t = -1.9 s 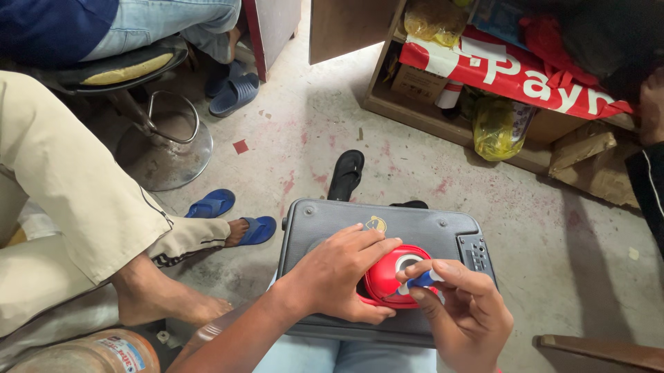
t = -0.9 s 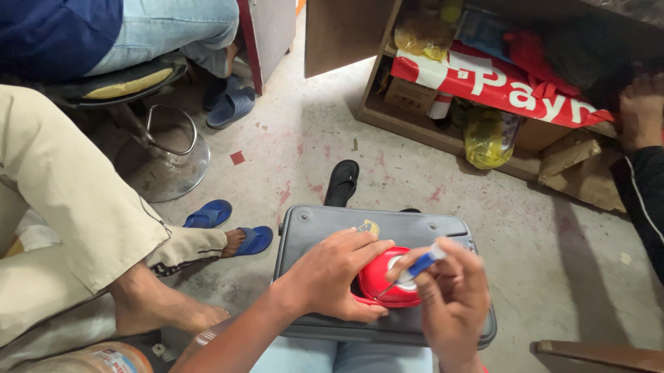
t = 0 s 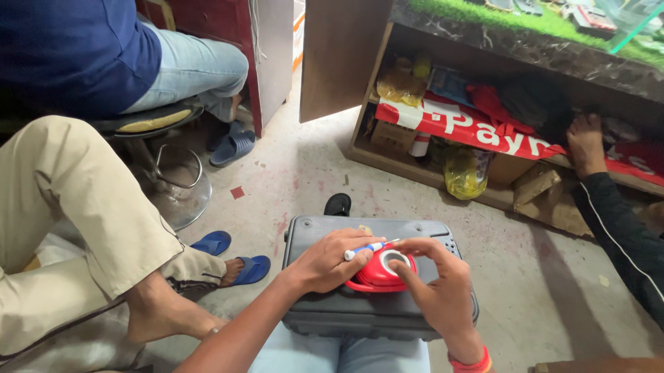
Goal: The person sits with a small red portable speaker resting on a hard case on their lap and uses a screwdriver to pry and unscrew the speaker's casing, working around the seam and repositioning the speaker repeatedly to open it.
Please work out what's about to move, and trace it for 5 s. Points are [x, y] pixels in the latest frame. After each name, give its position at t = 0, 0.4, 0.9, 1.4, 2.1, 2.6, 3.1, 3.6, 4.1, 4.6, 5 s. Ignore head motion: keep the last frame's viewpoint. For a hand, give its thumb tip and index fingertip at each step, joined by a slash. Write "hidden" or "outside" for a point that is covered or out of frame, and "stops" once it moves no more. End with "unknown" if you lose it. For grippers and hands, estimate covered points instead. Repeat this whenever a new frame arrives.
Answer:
small red portable speaker: [384, 270] [381, 274] [384, 265] [376, 259] [380, 248] [378, 243] stops
blue and white screwdriver: [367, 249] [366, 251] [360, 246] [356, 240] [359, 228] [361, 223] stops
left hand: [368, 254]/[381, 239] [363, 257]/[377, 242] [365, 250]/[366, 248] [366, 242]/[369, 236] [370, 232]/[373, 228] [367, 227]/[368, 225] [370, 229]/[374, 223] [372, 229]/[376, 225] [372, 229]/[372, 227] [370, 229]/[373, 226] [373, 226]/[377, 222]
right hand: [394, 265]/[401, 248] outside/[355, 372] outside outside outside outside outside outside outside outside outside

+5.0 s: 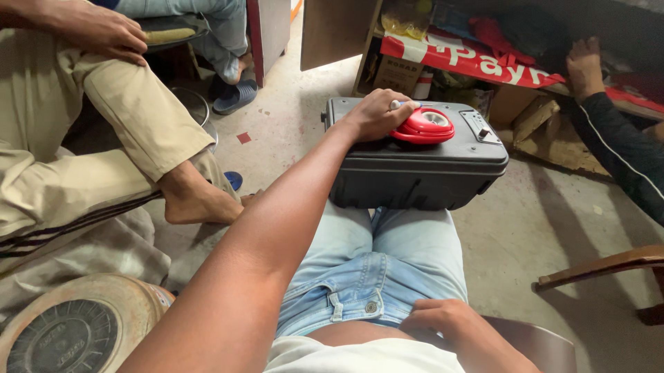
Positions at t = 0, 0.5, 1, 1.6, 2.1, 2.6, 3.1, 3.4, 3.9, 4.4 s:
right hand: [425, 343]/[408, 333] [421, 334]/[410, 330] [403, 308]/[403, 305] [400, 290]/[399, 287] [367, 313]/[363, 309] [353, 301]/[355, 292] [400, 310]/[406, 315] [409, 278]/[403, 272] [403, 296]/[396, 292] [462, 119]/[463, 114]

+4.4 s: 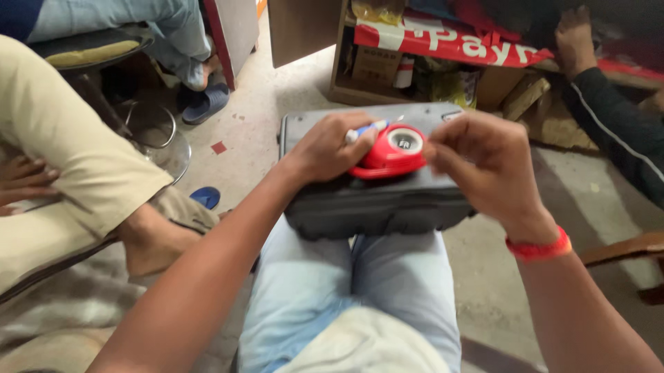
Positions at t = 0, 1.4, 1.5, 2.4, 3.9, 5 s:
small red portable speaker: [392, 151] [393, 130] [394, 130] [393, 136] [396, 141] [394, 143]
blue and white screwdriver: [366, 131] [468, 82] [468, 89] [474, 126] [452, 157] [454, 159]
left hand: [373, 134]/[377, 127] [378, 162]/[390, 97] [378, 162]/[390, 97] [386, 169]/[391, 105] [391, 175]/[393, 111] [389, 175]/[391, 113]
right hand: [418, 157]/[418, 152] [468, 91]/[501, 45] [465, 100]/[499, 54] [461, 142]/[502, 93] [445, 168]/[455, 151] [457, 161]/[439, 150]

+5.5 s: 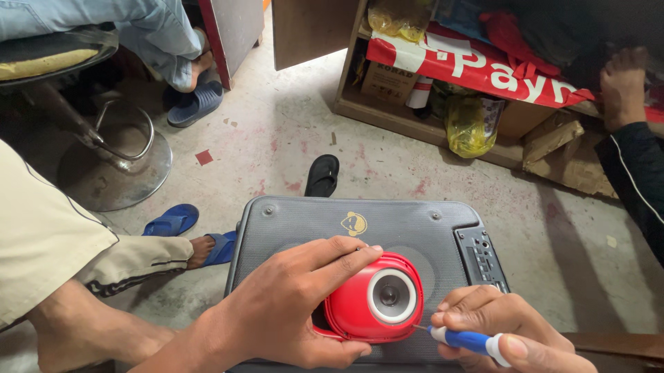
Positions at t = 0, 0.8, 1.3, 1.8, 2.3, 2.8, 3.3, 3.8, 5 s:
small red portable speaker: [373, 297] [372, 296] [371, 299] [371, 298] [370, 297] [372, 301] [373, 303] [376, 304] [401, 296]
blue and white screwdriver: [463, 339] [461, 339] [462, 346] [459, 340] [463, 344] [461, 348] [464, 353] [552, 323] [555, 305]
left hand: [360, 349]/[377, 250] [358, 348]/[375, 248] [356, 352]/[372, 250] [357, 350]/[373, 248] [357, 350]/[373, 248] [358, 354]/[375, 251] [359, 356]/[377, 255] [360, 355]/[381, 254] [375, 343]/[410, 251]
right hand: [501, 337]/[461, 326] [457, 341]/[466, 315] [448, 368]/[490, 344] [464, 351]/[476, 329] outside/[492, 339] [436, 367]/[498, 354] [444, 354]/[485, 343] [497, 314]/[560, 303] [516, 294]/[630, 303]

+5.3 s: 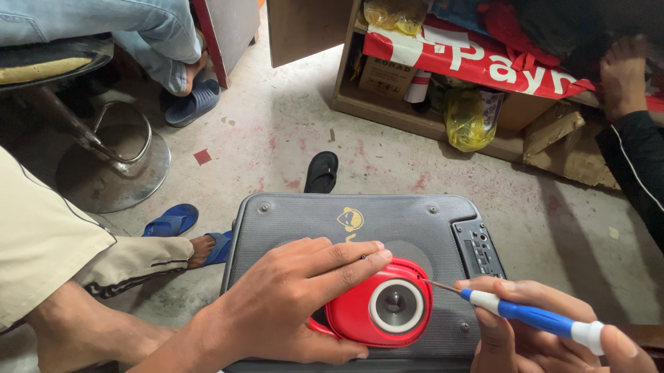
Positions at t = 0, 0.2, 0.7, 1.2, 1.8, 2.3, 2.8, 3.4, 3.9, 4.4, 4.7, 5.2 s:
small red portable speaker: [379, 303] [380, 307] [380, 310] [372, 318] [365, 311] [361, 301] [362, 296] [357, 295] [353, 297] [351, 302] stops
blue and white screwdriver: [521, 312] [513, 313] [506, 318] [470, 307] [429, 240] [419, 243] [415, 233] [413, 231] [407, 236] [414, 241] stops
left hand: [358, 353]/[384, 255] [354, 355]/[384, 259] [355, 359]/[386, 261] [350, 370]/[373, 264] [351, 360]/[359, 259] [337, 330]/[359, 257] [338, 325]/[361, 254] [339, 334]/[354, 252] [339, 336]/[352, 253] [340, 344]/[349, 257] stops
right hand: [492, 296]/[585, 306] [484, 291]/[522, 278] [488, 302]/[513, 295] [458, 314]/[526, 300] [419, 260]/[457, 205] [397, 267]/[432, 216] [406, 257]/[427, 203] [394, 251]/[433, 202] [398, 252]/[421, 209] [390, 263]/[437, 216] [403, 256]/[437, 214] [393, 266]/[434, 219]

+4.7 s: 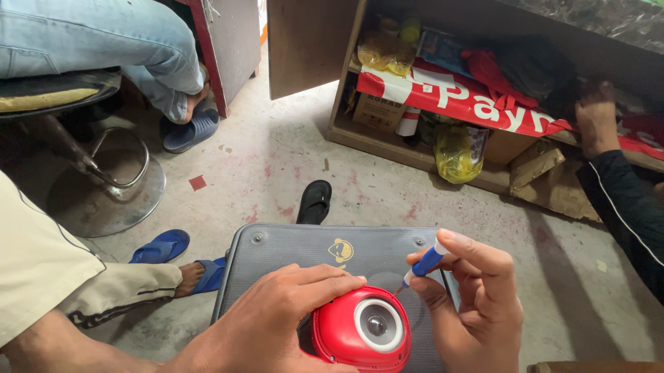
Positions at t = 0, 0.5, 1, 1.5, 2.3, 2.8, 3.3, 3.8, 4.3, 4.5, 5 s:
blue and white screwdriver: [424, 264] [423, 267] [411, 272] [521, 304] [503, 315] [485, 296] [479, 297] [472, 294] [462, 293] [467, 292] [459, 288]
right hand: [412, 282]/[446, 240] [403, 292]/[444, 245] [393, 302]/[431, 249] [471, 286]/[591, 278] [464, 306]/[553, 286] [459, 293]/[529, 268] [453, 295]/[520, 269] [444, 293]/[505, 262] [436, 293]/[489, 259] [443, 289]/[503, 259] [432, 289]/[485, 254]

